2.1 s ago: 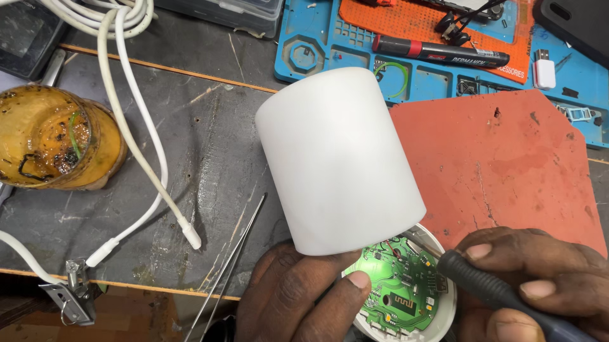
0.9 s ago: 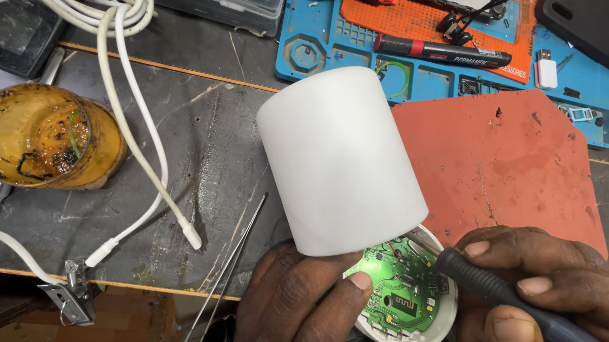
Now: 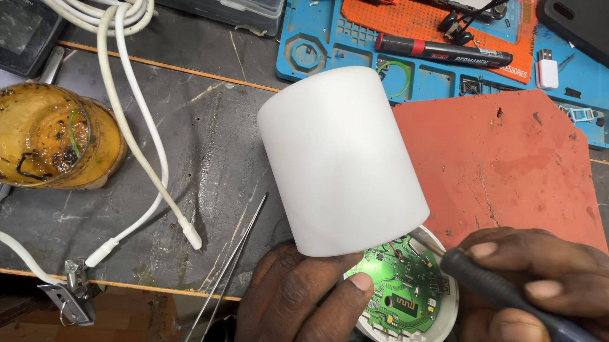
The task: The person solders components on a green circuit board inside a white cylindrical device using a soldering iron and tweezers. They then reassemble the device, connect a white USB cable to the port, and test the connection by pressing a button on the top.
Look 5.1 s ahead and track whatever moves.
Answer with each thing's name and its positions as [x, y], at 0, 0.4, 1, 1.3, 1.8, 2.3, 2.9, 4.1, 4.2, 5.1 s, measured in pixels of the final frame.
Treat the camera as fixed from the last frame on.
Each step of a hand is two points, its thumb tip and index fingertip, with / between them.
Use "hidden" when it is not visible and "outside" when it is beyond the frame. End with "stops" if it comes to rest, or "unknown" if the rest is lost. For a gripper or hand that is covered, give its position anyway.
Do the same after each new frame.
soldering iron: [504, 294] [504, 295] [494, 289] [494, 289] [494, 289] [499, 289] [495, 289] [520, 283] [538, 276] [500, 291]
right hand: [513, 312]/[536, 278] [511, 301]/[537, 272] [490, 284]/[519, 267] [494, 282]/[518, 266] [495, 284]/[518, 269] [503, 290]/[529, 268] [497, 286]/[520, 269] [524, 290]/[541, 273] [524, 278]/[539, 258] [525, 309]/[521, 285]

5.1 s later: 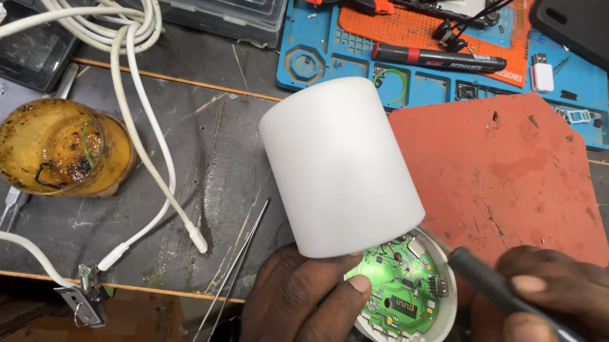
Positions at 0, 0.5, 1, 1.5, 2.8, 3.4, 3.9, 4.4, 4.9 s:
soldering iron: [500, 292] [473, 304] [468, 300] [469, 298] [468, 303] [468, 304] [467, 301] [467, 303] [535, 277]
right hand: [525, 310]/[521, 286] [511, 307]/[506, 292] [494, 328]/[506, 299] [489, 325]/[515, 295] [509, 316]/[516, 301] [513, 297]/[513, 292] [506, 317]/[511, 302] [505, 330]/[516, 304] [509, 328]/[520, 307]

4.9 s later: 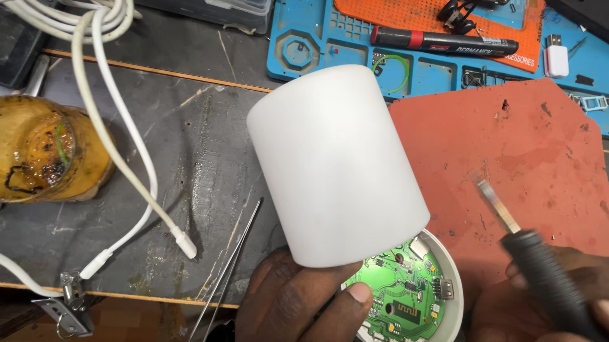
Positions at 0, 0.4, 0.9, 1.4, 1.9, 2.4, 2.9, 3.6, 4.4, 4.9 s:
soldering iron: [542, 276] [585, 235] [577, 244] [474, 309] [462, 305] stops
right hand: [512, 328]/[524, 306] [507, 322]/[519, 305] [502, 324]/[514, 315] [515, 336]/[525, 326] [498, 323]/[511, 316] [495, 315]/[511, 318] [496, 312]/[510, 315] [496, 298]/[506, 310] [496, 296]/[507, 308] [499, 311]/[516, 319]

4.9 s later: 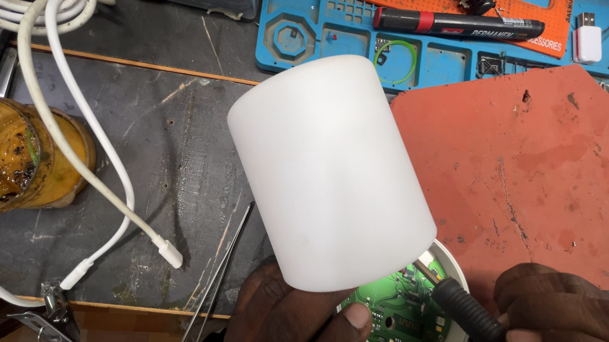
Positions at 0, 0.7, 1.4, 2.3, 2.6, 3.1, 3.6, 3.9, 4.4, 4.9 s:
soldering iron: [466, 310] [468, 312] [482, 311] [464, 311] [468, 313] [472, 316] [463, 310] [477, 310] [478, 306] [483, 306]
right hand: [507, 324]/[524, 333] outside/[521, 334] [507, 334]/[530, 331] [509, 327]/[524, 335] [507, 340]/[511, 329] outside/[516, 331] [509, 328]/[522, 333] [510, 338]/[528, 332] [508, 315]/[520, 314] [509, 331]/[528, 323]

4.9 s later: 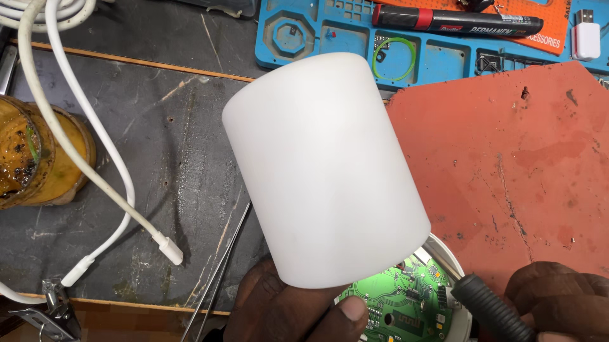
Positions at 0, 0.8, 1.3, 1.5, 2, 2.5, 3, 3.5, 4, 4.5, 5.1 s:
soldering iron: [487, 306] [490, 303] [488, 311] [471, 313] [451, 311] [452, 308] [445, 306] [456, 309] [501, 302] [500, 291] [504, 290]
white cylindrical device housing: [326, 170] [326, 169] [325, 174] [327, 174] [326, 173] [324, 171] [327, 175] [326, 175] [319, 177] stops
round white base with green circuit board: [402, 299] [402, 298] [403, 315] [403, 317] [402, 314] [400, 309] [403, 313] [401, 314] [408, 316] stops
left hand: [356, 314]/[358, 291] [351, 314]/[352, 290] [358, 340]/[355, 308] outside/[354, 310] [352, 341]/[353, 315] [351, 333]/[352, 307] [352, 341]/[353, 315] [354, 339]/[354, 310] outside/[346, 298] [351, 335]/[339, 298] outside/[344, 300]
right hand: [514, 331]/[533, 323] [511, 309]/[532, 317] outside/[536, 317] [476, 337]/[512, 315] [465, 339]/[490, 319] outside/[500, 327] [473, 339]/[486, 329] outside/[506, 333] [521, 338]/[521, 302] [553, 306]/[518, 294] [548, 292]/[519, 276]

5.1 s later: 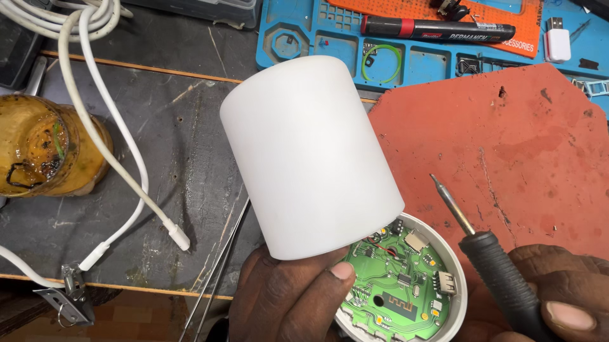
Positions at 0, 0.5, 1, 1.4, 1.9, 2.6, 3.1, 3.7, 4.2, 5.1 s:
soldering iron: [502, 277] [558, 211] [541, 216] [568, 184] [607, 160] outside outside outside outside outside
metal tweezers: [218, 266] [218, 266] [218, 266] [218, 266] [218, 266] [196, 218] [293, 305] [273, 287] [268, 274] [314, 256]
white cylindrical device housing: [312, 158] [316, 158] [314, 161] [314, 162] [327, 157] stops
round white base with green circuit board: [400, 280] [398, 281] [394, 291] [388, 288] [379, 284] stops
left hand: [340, 305]/[341, 264] [350, 300]/[342, 268] [343, 313]/[338, 279] outside/[346, 283] outside/[335, 323] [181, 300]/[175, 253] outside outside outside [397, 328]/[364, 325]
right hand: [544, 275]/[517, 264] [579, 245]/[546, 236] outside/[573, 205] outside/[596, 176] outside outside outside outside outside [590, 232]/[596, 202]

